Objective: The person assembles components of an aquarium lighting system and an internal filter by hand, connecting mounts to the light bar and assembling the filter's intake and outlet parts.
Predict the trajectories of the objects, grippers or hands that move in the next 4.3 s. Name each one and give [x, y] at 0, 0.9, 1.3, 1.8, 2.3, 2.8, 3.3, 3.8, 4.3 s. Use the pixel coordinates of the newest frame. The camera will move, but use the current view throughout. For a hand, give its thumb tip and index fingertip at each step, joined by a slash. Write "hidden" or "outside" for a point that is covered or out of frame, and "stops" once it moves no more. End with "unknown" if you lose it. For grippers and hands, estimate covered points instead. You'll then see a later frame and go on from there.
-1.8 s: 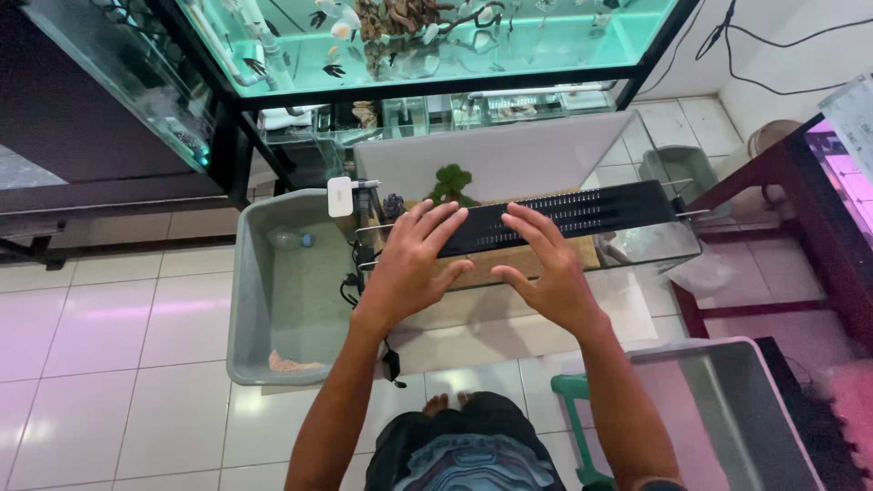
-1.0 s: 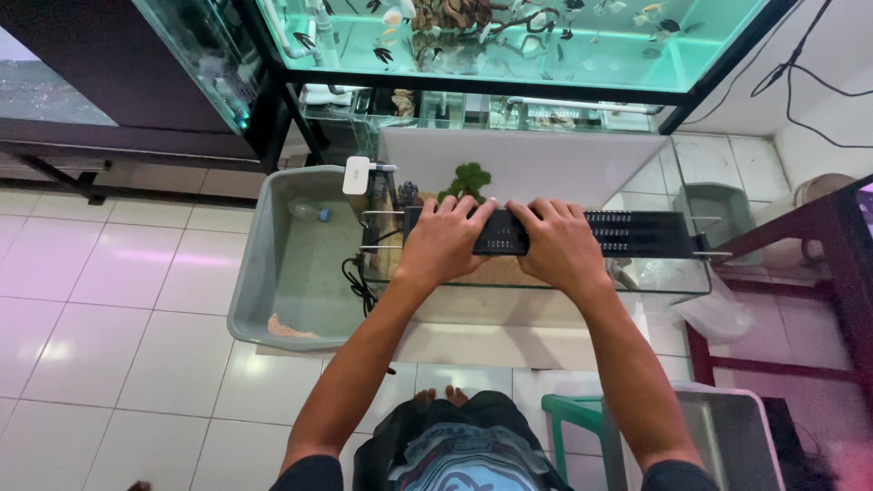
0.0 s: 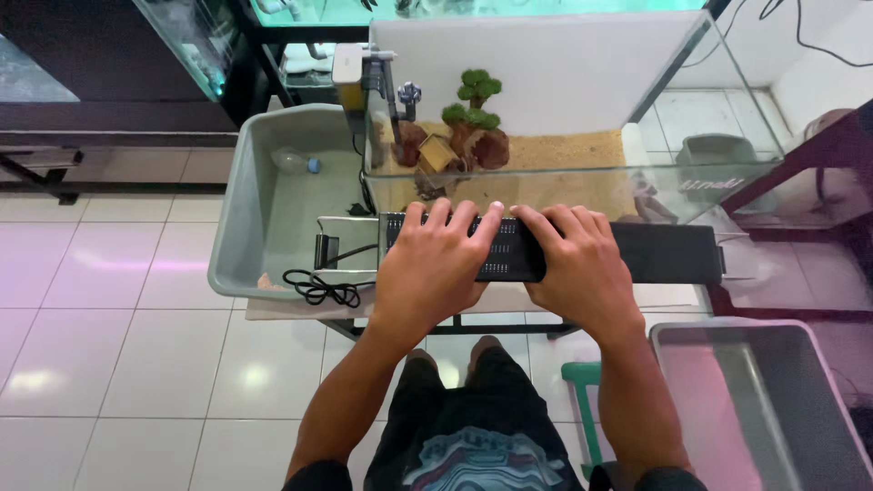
black LED light bar with power cord: [548, 251] [540, 374] [593, 368] [603, 334] [572, 319] [551, 274] [532, 285] [520, 319] [494, 310]
wire mounting bracket with black clip: [338, 244] [363, 364] [403, 351] [401, 304] [389, 291] [389, 232] [374, 251] [380, 281] [381, 255]
wire mounting bracket with black clip: [734, 258] [694, 417] [761, 425] [725, 383] [693, 346] [665, 313] [645, 323] [615, 363] [541, 384]
left hand: [480, 279]/[497, 217] [470, 388]/[481, 354] [397, 364]/[394, 336] [394, 333]/[385, 316] [404, 320]/[394, 288] [388, 303]/[401, 261] [425, 299]/[417, 265] [453, 325]/[430, 273] [442, 301]/[434, 264]
right hand: [533, 275]/[520, 220] [526, 382]/[511, 345] [588, 397]/[565, 340] [593, 348]/[571, 296] [574, 341]/[556, 286] [542, 288]/[534, 246] [522, 302]/[513, 261] [512, 333]/[506, 287] [493, 326]/[482, 303]

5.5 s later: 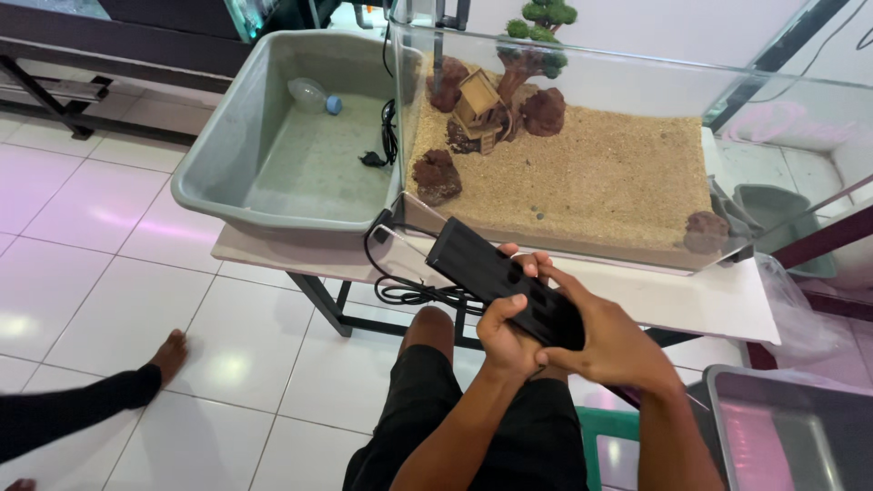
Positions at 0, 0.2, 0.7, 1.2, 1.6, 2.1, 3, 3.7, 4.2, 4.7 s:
black LED light bar with power cord: [546, 316] [551, 319] [560, 319] [549, 314] [549, 314] [534, 312] [542, 311] [597, 298] [595, 306] [608, 314]
wire mounting bracket with black clip: [401, 226] [404, 233] [406, 237] [408, 237] [400, 232] [386, 241] [391, 243] [438, 219] [429, 238] [424, 246]
left hand: [528, 310]/[514, 256] [529, 317]/[517, 257] [533, 315]/[520, 259] [543, 300]/[553, 293] [555, 300]/[560, 288] [550, 308]/[544, 274] [495, 283]/[510, 262] [456, 264]/[455, 214] [465, 273]/[460, 220] [449, 277]/[452, 224]
right hand: [537, 368]/[541, 273] [541, 371]/[535, 280] [535, 307]/[547, 263] [410, 269]/[412, 210] [396, 257]/[403, 210] [394, 263]/[391, 239] [528, 375]/[507, 279] [590, 333]/[560, 247] [603, 344]/[558, 262] [609, 348]/[566, 267]

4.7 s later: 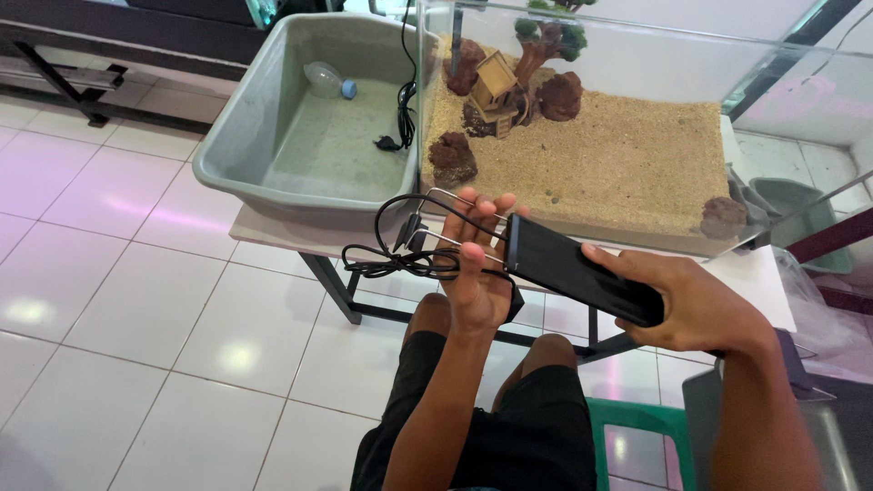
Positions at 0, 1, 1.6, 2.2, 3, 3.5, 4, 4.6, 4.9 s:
black LED light bar with power cord: [625, 297] [653, 291] [634, 262] [590, 285] [575, 284] [547, 292] [542, 306] [528, 325] [519, 325]
wire mounting bracket with black clip: [445, 225] [461, 230] [518, 234] [530, 206] [529, 218] [512, 215] [496, 204] [500, 258] [490, 266]
left hand: [470, 255]/[472, 204] [472, 245]/[468, 203] [569, 251]/[540, 207] [538, 253]/[532, 199] [537, 266]/[536, 219] [514, 277]/[520, 221] [516, 309]/[499, 230] [485, 320]/[465, 263] [473, 318]/[467, 265]
right hand: [625, 331]/[584, 250] [648, 332]/[621, 246] [598, 302]/[606, 198] [568, 328]/[558, 247] [539, 321]/[530, 231] [542, 258]/[526, 245] [546, 230]/[535, 216] [532, 286]/[524, 278] [520, 298]/[521, 292]

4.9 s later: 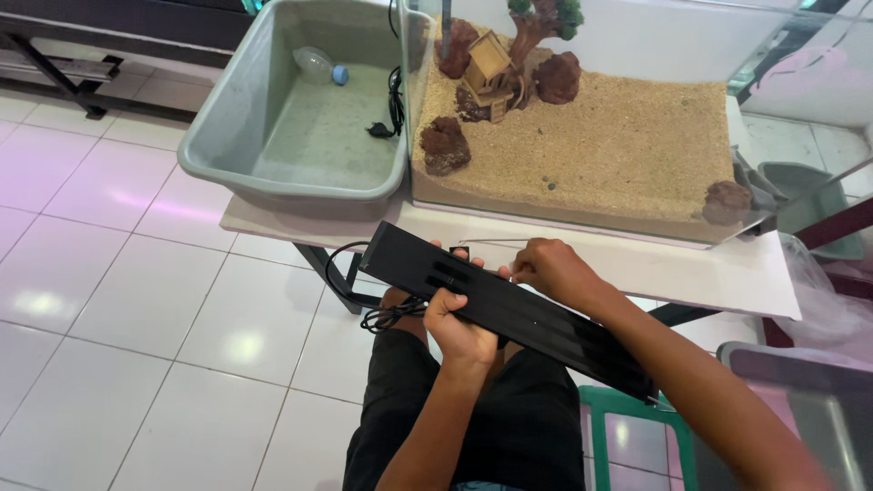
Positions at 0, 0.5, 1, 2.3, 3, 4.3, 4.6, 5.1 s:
black LED light bar with power cord: [510, 314] [505, 312] [482, 281] [385, 247] [379, 244] [365, 248] [369, 252] [361, 267]
wire mounting bracket with black clip: [484, 254] [496, 233] [488, 226] stops
wire mounting bracket with black clip: [660, 400] [652, 397] hidden hidden [584, 290] [599, 252] [590, 237] [503, 233]
left hand: [463, 307]/[458, 253] [463, 310]/[435, 249] [447, 289]/[423, 228] [396, 266]/[376, 200] [375, 258]/[358, 203] [362, 265]/[341, 210] [365, 266]/[344, 209] [350, 278]/[328, 223]
right hand: [515, 286]/[516, 280] [517, 266]/[523, 263] [516, 361]/[510, 259] [524, 328]/[525, 266] [545, 323]/[560, 260] [592, 278]/[606, 226] [593, 268]/[592, 254] [509, 252]/[501, 254]

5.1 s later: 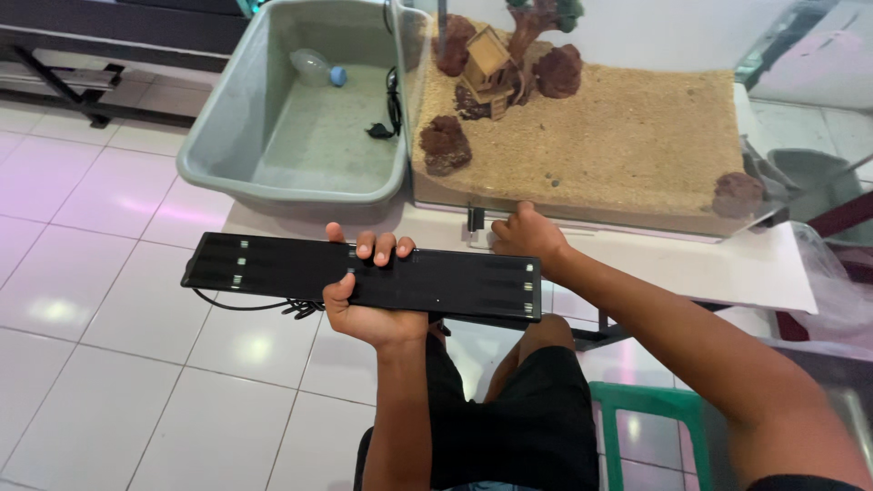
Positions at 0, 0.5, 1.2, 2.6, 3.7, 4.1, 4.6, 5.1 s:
black LED light bar with power cord: [364, 277] [374, 275] [406, 292] [415, 309] [484, 248] [551, 213] [475, 225] [440, 241]
wire mounting bracket with black clip: [507, 235] [526, 240] [566, 246] [493, 236] [531, 244] stops
left hand: [354, 288]/[329, 233] [362, 285]/[339, 232] [404, 306]/[385, 244] [418, 325]/[398, 264] [529, 264]/[495, 221] [503, 276]/[466, 234] [570, 302]/[497, 252] [479, 290]/[461, 202]
right hand: [514, 254]/[507, 255] [530, 261]/[516, 256] [564, 245]/[570, 227] [490, 228]/[493, 244] [527, 350]/[536, 269] [533, 329]/[573, 262] [523, 338]/[586, 317] [520, 361]/[509, 344]

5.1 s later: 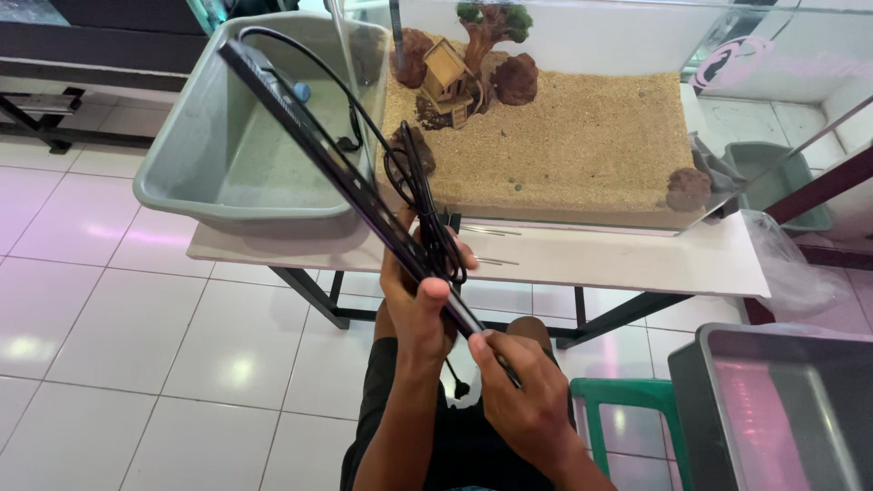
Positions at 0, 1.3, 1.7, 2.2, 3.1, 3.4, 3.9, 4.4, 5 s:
black LED light bar with power cord: [402, 248] [387, 252] [431, 269] [453, 275] [457, 277] [470, 279] [479, 287] [478, 290] [484, 315]
left hand: [438, 294]/[422, 209] [393, 297]/[448, 267] [464, 316]/[475, 293] [489, 336]/[493, 289] [512, 346]/[504, 293] [510, 346]/[504, 287] [522, 337]/[513, 285] [510, 338]/[512, 285] [507, 327]/[522, 295]
right hand: [490, 362]/[478, 345] [527, 326]/[506, 298] [553, 287]/[556, 250] [526, 252]/[511, 227] [489, 302]/[526, 213] [488, 307]/[491, 258] [536, 268]/[543, 220] [565, 263]/[573, 213] [542, 269]/[579, 202]

